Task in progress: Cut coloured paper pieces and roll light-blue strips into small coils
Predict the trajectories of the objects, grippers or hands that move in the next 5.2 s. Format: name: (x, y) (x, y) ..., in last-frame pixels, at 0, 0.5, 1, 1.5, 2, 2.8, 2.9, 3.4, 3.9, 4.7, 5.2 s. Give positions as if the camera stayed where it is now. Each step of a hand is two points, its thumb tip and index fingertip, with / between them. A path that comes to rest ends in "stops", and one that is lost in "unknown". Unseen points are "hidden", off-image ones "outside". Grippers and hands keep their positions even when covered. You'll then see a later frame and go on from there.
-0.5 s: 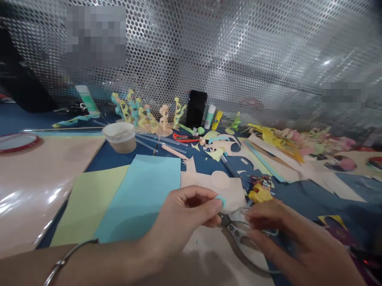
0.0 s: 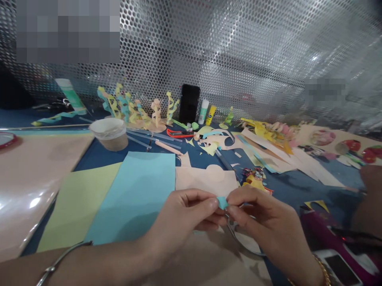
small light-blue paper piece: (222, 203) (223, 203) (222, 203) (222, 199) (212, 189) stops
left hand: (222, 198)/(222, 206) (221, 198)/(223, 208) (221, 199)/(223, 209) (222, 196)/(225, 206) (215, 188)/(213, 193) (213, 183)/(211, 187) (212, 183)/(211, 187) (212, 184)/(210, 181) (210, 184)/(210, 183) (212, 186)/(212, 184) (213, 187)/(211, 185)
right hand: (229, 207)/(229, 208) (228, 213)/(230, 214) (227, 210)/(226, 213) (226, 204)/(228, 200) (213, 193)/(215, 192) (210, 190)/(215, 185) (211, 189)/(214, 185) (213, 185)/(213, 184) stops

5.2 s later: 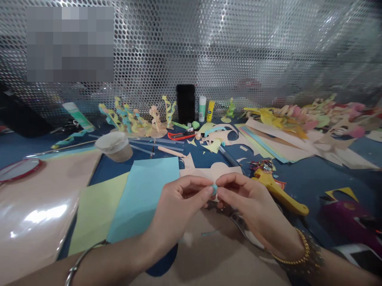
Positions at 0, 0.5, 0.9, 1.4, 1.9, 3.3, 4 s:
small light-blue paper piece: (215, 189) (214, 188) (214, 189) (211, 183) (201, 174) stops
left hand: (214, 189)/(213, 186) (212, 189)/(213, 184) (213, 189)/(214, 182) (210, 183)/(211, 177) (200, 173)/(202, 169) (200, 178)/(202, 172) (202, 177)/(202, 172)
right hand: (216, 189)/(216, 186) (216, 190)/(218, 187) (216, 189)/(218, 186) (212, 186)/(214, 181) (201, 175)/(205, 166) (202, 175)/(208, 169) (202, 178)/(207, 168)

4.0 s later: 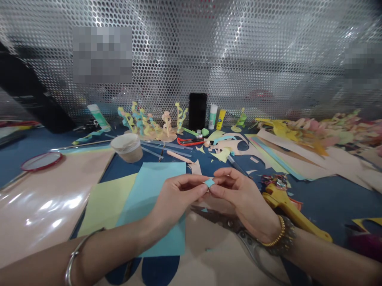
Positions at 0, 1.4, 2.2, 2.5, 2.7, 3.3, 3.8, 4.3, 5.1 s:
right hand: (211, 186)/(216, 177) (211, 181)/(214, 178) (209, 187)/(216, 179) (210, 182)/(216, 178) (211, 182)/(213, 180) (211, 181)/(211, 179) (212, 180)/(210, 180) (210, 181)/(210, 183) (211, 180)/(213, 188)

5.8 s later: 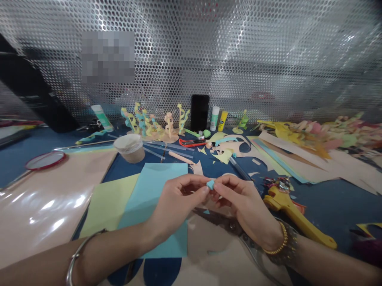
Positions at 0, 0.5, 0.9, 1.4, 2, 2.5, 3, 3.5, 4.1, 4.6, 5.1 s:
right hand: (213, 182)/(213, 189) (213, 184)/(214, 191) (212, 182)/(214, 190) (211, 185)/(215, 193) (213, 181)/(215, 195) (213, 186)/(212, 185) (216, 186)/(213, 188) (217, 182)/(213, 182) (216, 188)/(213, 189) (218, 190)/(214, 193) (217, 191)/(214, 196)

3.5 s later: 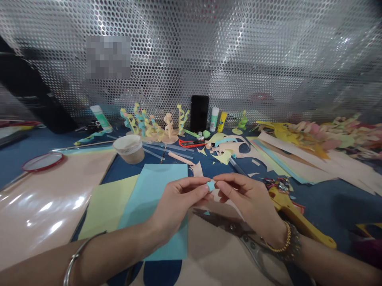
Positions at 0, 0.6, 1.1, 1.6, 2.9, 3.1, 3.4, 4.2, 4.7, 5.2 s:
small light-blue paper piece: (211, 185) (211, 188) (211, 192) (211, 192) (213, 200) (213, 200) (213, 199) (214, 195) (214, 198) (215, 198)
left hand: (210, 185)/(211, 181) (210, 186)/(209, 184) (211, 188)/(209, 187) (212, 190)/(210, 189) (215, 192)/(208, 189) (215, 193)/(208, 189) (215, 192)/(210, 193) (215, 192)/(211, 192) (216, 195)/(211, 194) (217, 196)/(211, 195)
right hand: (218, 183)/(213, 183) (216, 189)/(213, 190) (218, 191)/(214, 194) (217, 192)/(215, 196) (217, 194)/(215, 199) (218, 195)/(214, 200) (216, 193)/(215, 202) (220, 193)/(216, 196) (220, 195)/(217, 199) (220, 194)/(218, 200)

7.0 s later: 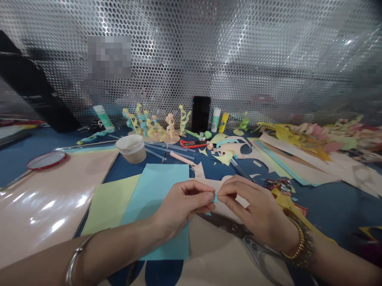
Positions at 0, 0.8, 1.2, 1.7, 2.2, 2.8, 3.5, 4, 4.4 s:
left hand: (216, 194)/(212, 195) (214, 191)/(212, 188) (217, 192)/(214, 192) (216, 194)/(213, 182) (217, 198)/(214, 190) (218, 199)/(215, 193) (216, 197)/(214, 196) (212, 194)/(215, 199) (209, 195)/(212, 199)
right hand: (223, 195)/(220, 201) (223, 192)/(219, 195) (225, 194)/(218, 197) (224, 191)/(222, 195) (225, 191)/(220, 192) (227, 193)/(221, 194) (225, 195)/(219, 196) (225, 195)/(220, 197) (225, 195)/(222, 200)

